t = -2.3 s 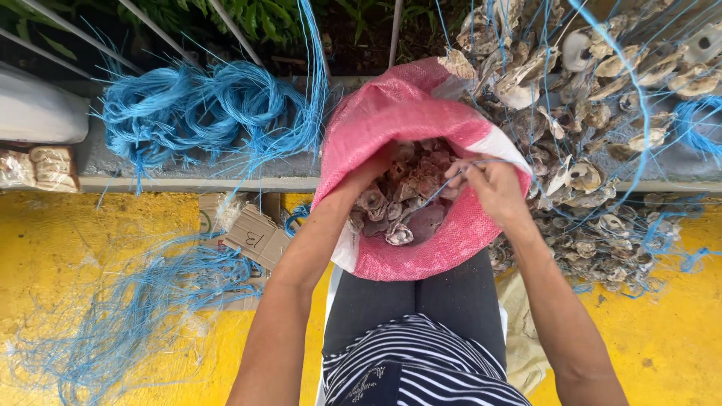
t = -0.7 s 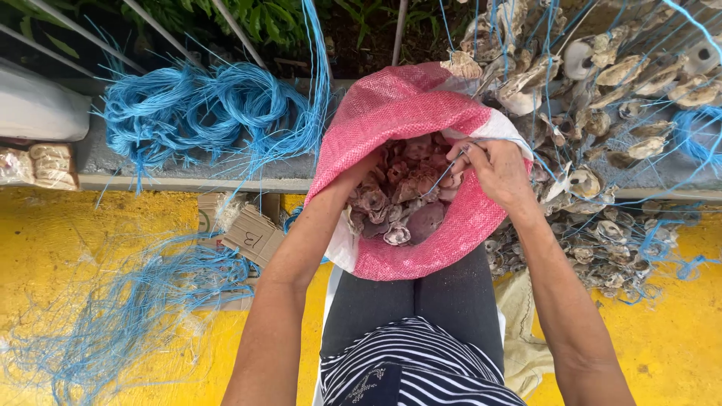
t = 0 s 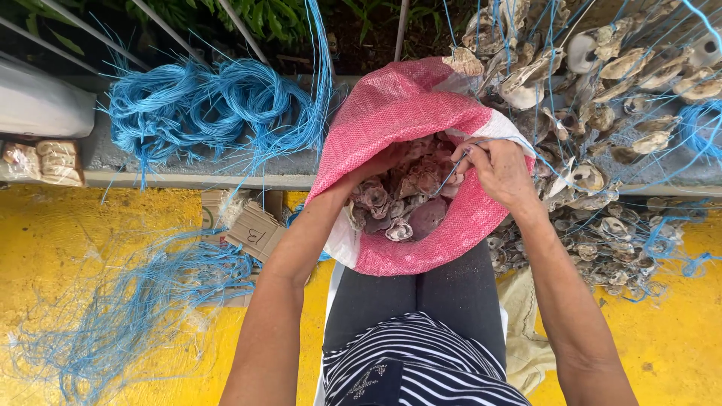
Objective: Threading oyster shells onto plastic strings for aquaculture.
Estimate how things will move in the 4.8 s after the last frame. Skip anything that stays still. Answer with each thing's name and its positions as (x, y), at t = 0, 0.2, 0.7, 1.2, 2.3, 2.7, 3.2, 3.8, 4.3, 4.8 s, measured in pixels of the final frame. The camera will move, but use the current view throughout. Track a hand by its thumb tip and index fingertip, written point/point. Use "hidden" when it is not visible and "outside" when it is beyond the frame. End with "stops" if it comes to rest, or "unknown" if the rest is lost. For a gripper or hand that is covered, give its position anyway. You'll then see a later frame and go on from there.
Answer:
blue plastic string: (660, 183) (654, 184) (624, 176) (620, 175) (641, 183) (644, 193) (620, 194) (619, 194) (622, 194) (611, 192)
oval cream oyster shell: hidden hidden hidden hidden (407, 174) (414, 185) (416, 186) hidden hidden hidden
left hand: (409, 156)/(401, 146) (397, 141)/(398, 133) (398, 159)/(405, 154) (397, 173)/(407, 153) (395, 163)/(399, 155) (405, 177)/(410, 168) (411, 181)/(413, 170) (423, 199)/(413, 157) (381, 154)/(384, 139) (400, 192)/(406, 187)
right hand: (471, 148)/(456, 157) (472, 150)/(459, 159) (457, 163)/(439, 146) (463, 165)/(444, 160) (479, 197)/(466, 187) (484, 194)/(474, 182) (457, 202)/(450, 191) (472, 203)/(463, 193) (482, 201)/(472, 189) (478, 206)/(464, 197)

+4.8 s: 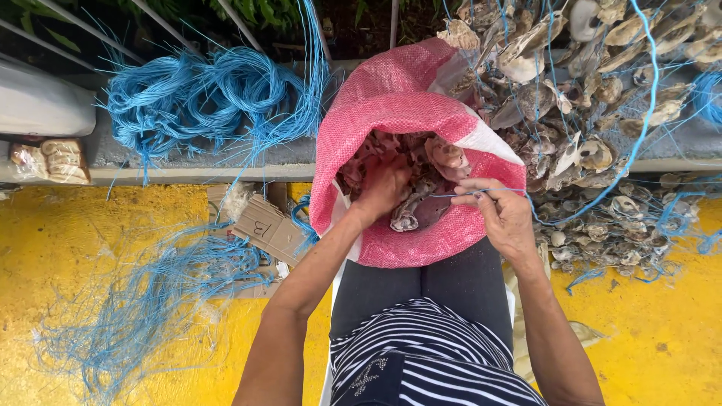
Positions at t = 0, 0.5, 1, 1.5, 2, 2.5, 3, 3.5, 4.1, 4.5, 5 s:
pink woven sack: (416, 158) (416, 158) (416, 158) (416, 158) (416, 158) (416, 158) (416, 158) (406, 164) (431, 156) stops
blue plastic string: (620, 175) (638, 178) (639, 179) (658, 171) (648, 172) (657, 175) (662, 176) (641, 179) (544, 125) (625, 130) (585, 127)
left hand: (401, 182)/(407, 176) (383, 145)/(388, 134) (418, 171)/(421, 176) (394, 179)/(401, 164) (404, 184)/(407, 172) (413, 159)/(413, 159) (430, 159)/(422, 168) (350, 145)/(344, 138) (394, 146)/(395, 140) (437, 136)/(445, 122) (412, 170)/(418, 165)
right hand: (480, 193)/(466, 185) (487, 192)/(475, 182) (492, 192)/(479, 182) (482, 193)/(473, 182) (485, 196)/(473, 190) (492, 195)/(480, 188) (498, 195)/(487, 189) (492, 194)/(481, 187) (503, 137)/(501, 122) (497, 133)/(498, 120) (490, 135)/(491, 121)

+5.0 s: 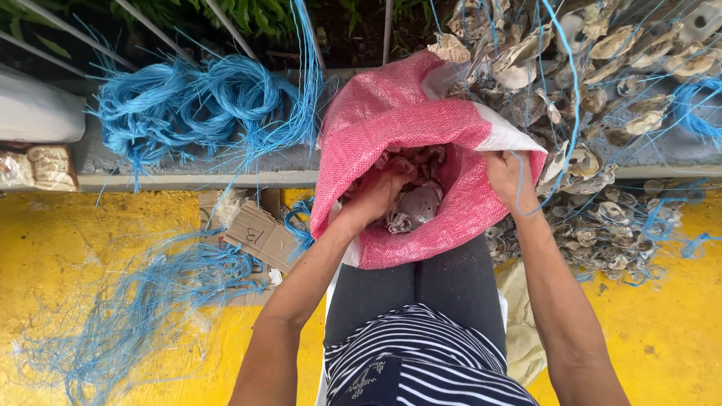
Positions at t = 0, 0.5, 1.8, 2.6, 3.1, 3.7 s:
blue plastic string: (573, 141) (591, 148) (596, 146) (659, 183) (646, 188) (660, 194)
left hand: (406, 181)/(412, 176) (429, 151)/(431, 140) (404, 175)/(407, 157) (407, 194)/(398, 170) (398, 194)/(397, 177) (397, 194)/(401, 182)
right hand: (481, 147)/(482, 133) (490, 130)/(489, 116) (495, 135)/(494, 127) (485, 181)/(466, 171) (484, 195)/(465, 187) (488, 202)/(470, 192)

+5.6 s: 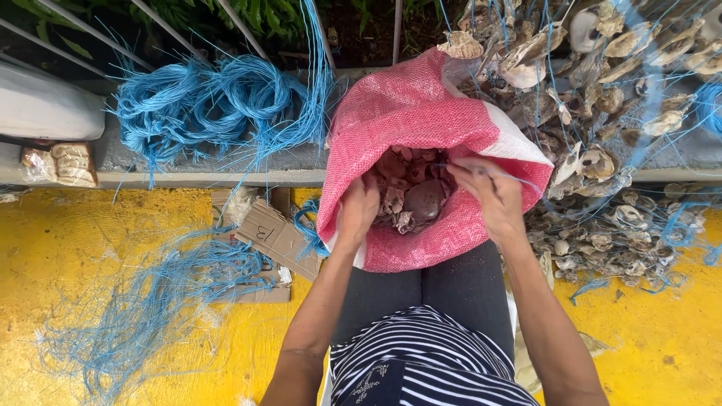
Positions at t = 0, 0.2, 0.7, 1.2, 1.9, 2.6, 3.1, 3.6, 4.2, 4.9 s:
pink woven sack: (428, 162) (431, 162) (445, 157) (436, 152) (432, 155) (430, 157) (424, 155) stops
blue plastic string: (640, 152) (582, 110) (558, 105) (531, 98) (509, 100) (486, 107) (644, 145) (633, 153) (613, 158) (600, 160)
round white oyster shell: hidden hidden hidden hidden hidden hidden (414, 161) (403, 171) hidden hidden
left hand: (368, 184)/(369, 173) (411, 155)/(409, 146) (430, 129)/(439, 110) (447, 149)/(447, 139) (377, 166)/(388, 152) (444, 151)/(442, 153) (399, 167)/(411, 154) (405, 177)/(403, 173) (408, 107)/(415, 105) (422, 140)/(424, 124)
right hand: (477, 167)/(462, 160) (466, 151)/(461, 146) (509, 126)/(507, 113) (500, 135)/(499, 119) (492, 135)/(490, 122) (484, 148)/(486, 128) (488, 159)/(469, 150) (506, 189)/(485, 182) (508, 190)/(488, 183) (494, 194)/(475, 187)

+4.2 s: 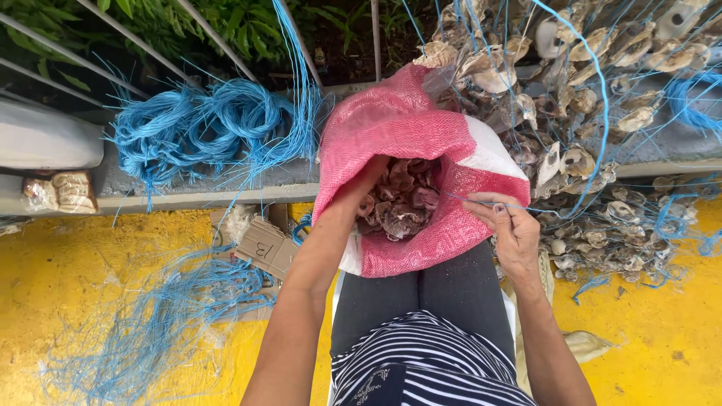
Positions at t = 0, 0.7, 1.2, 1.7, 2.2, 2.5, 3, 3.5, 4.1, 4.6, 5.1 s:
blue plastic string: (596, 169) (584, 171) (578, 171) (575, 172) (574, 174) (567, 173) (599, 174) (616, 170) (593, 175) (522, 154) (542, 161)
left hand: (398, 129)/(404, 125) (415, 156)/(415, 141) (420, 164)/(421, 148) (400, 191)/(395, 189) (409, 164)/(417, 145) (415, 155)/(416, 143) (394, 167)/(390, 154) (398, 177)/(399, 168) (394, 173)/(403, 154) (438, 181)/(445, 159) (439, 180)/(435, 164)
right hand: (498, 204)/(480, 197) (486, 208)/(467, 201) (483, 211)/(466, 205) (486, 211)/(468, 204) (487, 211)/(469, 205) (493, 211)/(474, 206) (488, 206)/(468, 201) (492, 204)/(471, 198) (487, 207)/(468, 201) stops

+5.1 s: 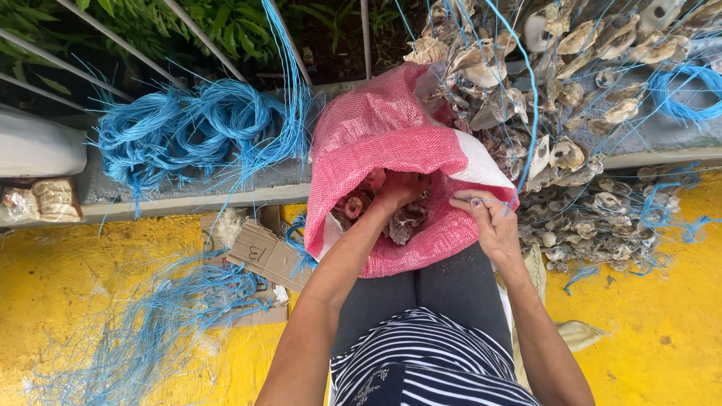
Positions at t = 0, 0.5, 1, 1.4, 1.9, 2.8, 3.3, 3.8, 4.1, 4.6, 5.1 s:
pink woven sack: (406, 173) (406, 173) (410, 169) (427, 158) (427, 165) (411, 170) (411, 186) (421, 172) (421, 165) (423, 162) (417, 163)
blue plastic string: (531, 152) (566, 158) (465, 111) (488, 111) (502, 91) (497, 120) (476, 128) (464, 115) (480, 94) (509, 89) (537, 114)
left hand: (431, 175)/(426, 160) (409, 182)/(402, 166) (396, 152)/(389, 145) (416, 102)/(418, 95) (442, 135)/(448, 125) (444, 118)/(437, 103) (438, 122)/(419, 110) (412, 131)/(411, 131) (431, 129)/(429, 119) (397, 218)/(422, 208) (397, 177)/(408, 165)
right hand: (475, 199)/(462, 195) (478, 195)/(461, 189) (459, 170)/(458, 154) (489, 134)/(487, 121) (496, 146)/(494, 135) (463, 159)/(462, 150) (470, 166)/(470, 157) (481, 151)/(482, 135) (485, 133)/(484, 119) (482, 127)/(480, 111) (462, 143)/(454, 129)

